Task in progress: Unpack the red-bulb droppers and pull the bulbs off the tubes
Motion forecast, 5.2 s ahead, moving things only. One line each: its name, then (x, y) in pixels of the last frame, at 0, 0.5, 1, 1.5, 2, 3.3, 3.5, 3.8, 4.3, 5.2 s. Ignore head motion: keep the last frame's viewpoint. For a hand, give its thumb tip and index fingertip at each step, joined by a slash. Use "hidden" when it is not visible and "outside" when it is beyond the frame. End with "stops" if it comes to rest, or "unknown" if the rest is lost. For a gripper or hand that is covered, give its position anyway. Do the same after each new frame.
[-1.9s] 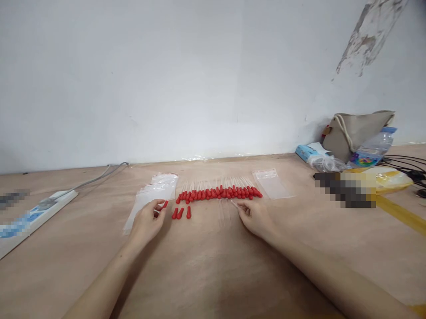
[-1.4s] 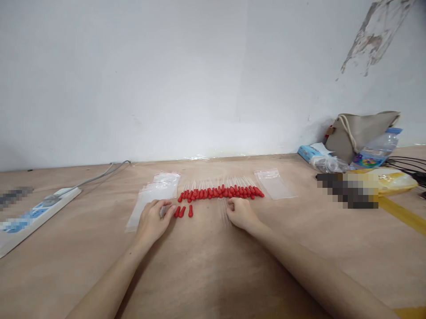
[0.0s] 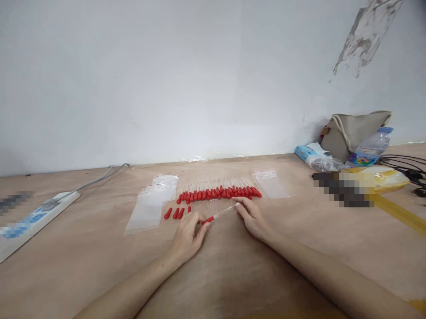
red rubber bulb: (208, 221) (213, 227) (216, 235) (199, 220) (168, 209) (168, 213) (167, 214) (167, 214) (167, 214) hidden
clear dropper tube: (225, 212) (228, 227) (228, 235) (235, 212) (227, 211) hidden hidden hidden hidden hidden
red rubber bulb: (179, 200) (179, 200) (179, 200) (179, 200) (179, 200) (188, 211) (195, 220) (212, 224) (213, 232) (189, 211)
clear dropper tube: hidden hidden hidden hidden hidden (198, 200) (210, 209) (226, 222) (225, 230) (234, 210)
left hand: (206, 224)/(205, 225) (211, 230)/(210, 232) (216, 237)/(215, 237) (197, 222)/(202, 218) (172, 210)/(170, 209) (187, 216)/(190, 212) (192, 224)/(195, 222) (206, 228)/(211, 226) (211, 231)/(213, 232) (187, 214)/(191, 208)
right hand: (237, 206)/(231, 199) (232, 228)/(227, 219) (230, 234)/(225, 234) (241, 218)/(232, 213) (229, 207)/(226, 210) (224, 210)/(223, 207) (234, 206)/(230, 199) (228, 224)/(222, 217) (229, 230)/(224, 230) (241, 215)/(233, 209)

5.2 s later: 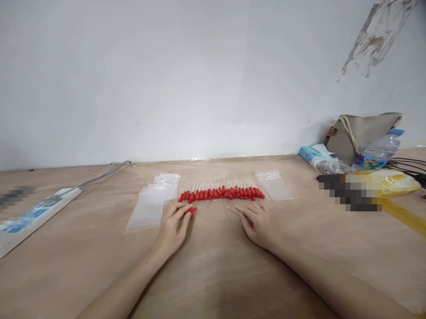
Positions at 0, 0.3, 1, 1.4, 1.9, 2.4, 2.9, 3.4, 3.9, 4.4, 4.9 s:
red rubber bulb: (191, 211) (168, 203) (167, 210) hidden hidden hidden hidden hidden hidden hidden hidden
clear dropper tube: (236, 211) (232, 206) (225, 215) hidden hidden hidden hidden hidden hidden hidden hidden
red rubber bulb: hidden hidden (181, 200) (182, 198) (179, 201) (216, 227) (217, 234) (217, 235) (173, 195) (172, 208) (170, 211)
clear dropper tube: hidden hidden hidden hidden hidden (229, 227) (228, 234) (227, 234) (233, 206) (226, 214) (225, 218)
left hand: (189, 214)/(193, 208) (169, 206)/(167, 200) (167, 203)/(167, 206) (182, 197)/(177, 203) (182, 202)/(183, 204) (210, 230)/(210, 229) (215, 234)/(216, 235) (211, 234)/(214, 237) (171, 200)/(170, 189) (175, 209)/(174, 208) (171, 203)/(169, 205)
right hand: (244, 216)/(236, 210) (237, 208)/(233, 210) (225, 214)/(225, 210) (238, 213)/(237, 214) (239, 215)/(240, 198) (230, 228)/(223, 221) (232, 234)/(225, 232) (236, 234)/(225, 231) (241, 211)/(237, 211) (228, 214)/(226, 211) (227, 214)/(225, 206)

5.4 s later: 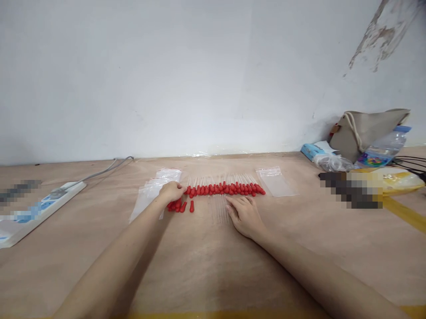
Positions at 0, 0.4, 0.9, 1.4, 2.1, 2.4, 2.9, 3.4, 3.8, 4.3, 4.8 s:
red rubber bulb: (186, 191) (177, 185) (210, 217) (215, 226) (184, 198) (169, 196) (169, 203) hidden hidden hidden hidden
clear dropper tube: hidden (186, 178) (224, 217) (226, 227) (238, 203) (237, 201) (228, 211) hidden hidden hidden hidden
red rubber bulb: hidden hidden hidden hidden hidden hidden hidden (190, 191) (188, 192) (214, 224) (215, 231)
clear dropper tube: hidden hidden hidden hidden hidden hidden hidden hidden (198, 178) (228, 223) (226, 230)
left hand: (187, 189)/(183, 193) (179, 185)/(176, 189) (206, 220)/(208, 223) (216, 229)/(218, 226) (182, 202)/(186, 195) (169, 199)/(165, 193) (172, 198)/(169, 197) (197, 193)/(191, 193) (187, 194)/(186, 194) (212, 228)/(211, 226) (215, 232)/(213, 234)
right hand: (229, 207)/(226, 200) (232, 205)/(227, 198) (235, 212)/(231, 199) (229, 228)/(222, 224) (245, 209)/(236, 200) (241, 204)/(237, 204) (228, 211)/(227, 209) (230, 206)/(227, 201) (236, 200)/(233, 190) (229, 225)/(224, 218) (229, 231)/(219, 227)

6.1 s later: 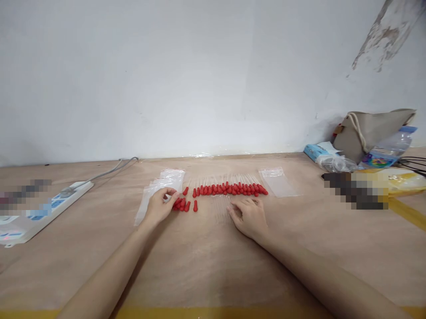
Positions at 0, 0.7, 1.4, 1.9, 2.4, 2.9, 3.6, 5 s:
red rubber bulb: (186, 191) (181, 180) (216, 224) (218, 229) (216, 229) (218, 232) (185, 196) hidden
clear dropper tube: hidden (186, 171) (229, 224) (229, 229) (227, 229) (229, 232) (238, 205) hidden
left hand: (178, 193)/(177, 194) (182, 181)/(178, 185) (217, 226)/(219, 220) (216, 226)/(218, 227) (215, 228)/(217, 230) (216, 231)/(218, 235) (184, 200)/(183, 197) (193, 206)/(189, 200)
right hand: (231, 207)/(232, 206) (237, 203)/(234, 195) (230, 226)/(226, 221) (233, 229)/(224, 225) (237, 229)/(227, 229) (239, 235)/(226, 233) (244, 206)/(239, 206) (230, 225)/(230, 202)

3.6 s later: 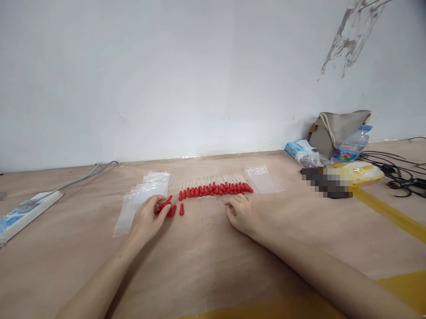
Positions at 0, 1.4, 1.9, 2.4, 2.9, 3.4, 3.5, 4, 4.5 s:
red rubber bulb: hidden hidden (201, 188) (191, 191) (208, 217) (210, 224) (210, 226) (208, 226) (158, 194)
clear dropper tube: hidden hidden hidden hidden (220, 218) (219, 224) (219, 225) (219, 224) (227, 200)
left hand: (168, 205)/(168, 202) (178, 210)/(175, 204) (210, 193)/(204, 189) (195, 198)/(194, 197) (205, 223)/(209, 214) (208, 226)/(209, 228) (208, 226)/(209, 229) (206, 226)/(206, 232) (158, 197)/(161, 192)
right hand: (230, 206)/(225, 207) (217, 227)/(217, 203) (216, 226)/(216, 201) (217, 223)/(220, 193) (219, 219)/(214, 215) (220, 225)/(214, 224) (221, 225)/(213, 225) (226, 226)/(213, 230) (231, 203)/(222, 199)

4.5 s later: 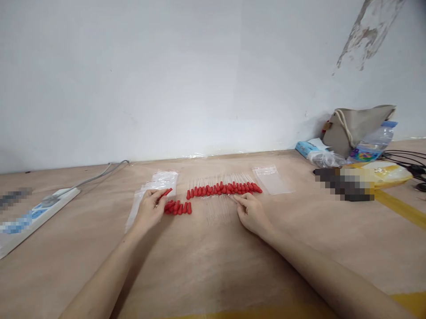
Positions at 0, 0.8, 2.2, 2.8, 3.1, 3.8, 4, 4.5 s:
clear dropper tube: (235, 199) (228, 209) hidden hidden hidden hidden hidden hidden
red rubber bulb: hidden hidden (214, 219) (198, 217) (168, 191) (160, 205) hidden hidden
clear dropper tube: hidden hidden (226, 219) (237, 211) (236, 199) (231, 207) hidden hidden
left hand: (167, 195)/(170, 190) (185, 202)/(181, 203) (213, 222)/(214, 217) (201, 218)/(202, 222) (168, 195)/(171, 188) (160, 197)/(160, 200) (176, 195)/(174, 197) (187, 194)/(180, 197)
right hand: (240, 202)/(230, 198) (229, 208)/(225, 203) (226, 220)/(221, 216) (238, 213)/(230, 211) (242, 204)/(236, 200) (232, 204)/(228, 201) (237, 201)/(231, 198) (243, 199)/(237, 196)

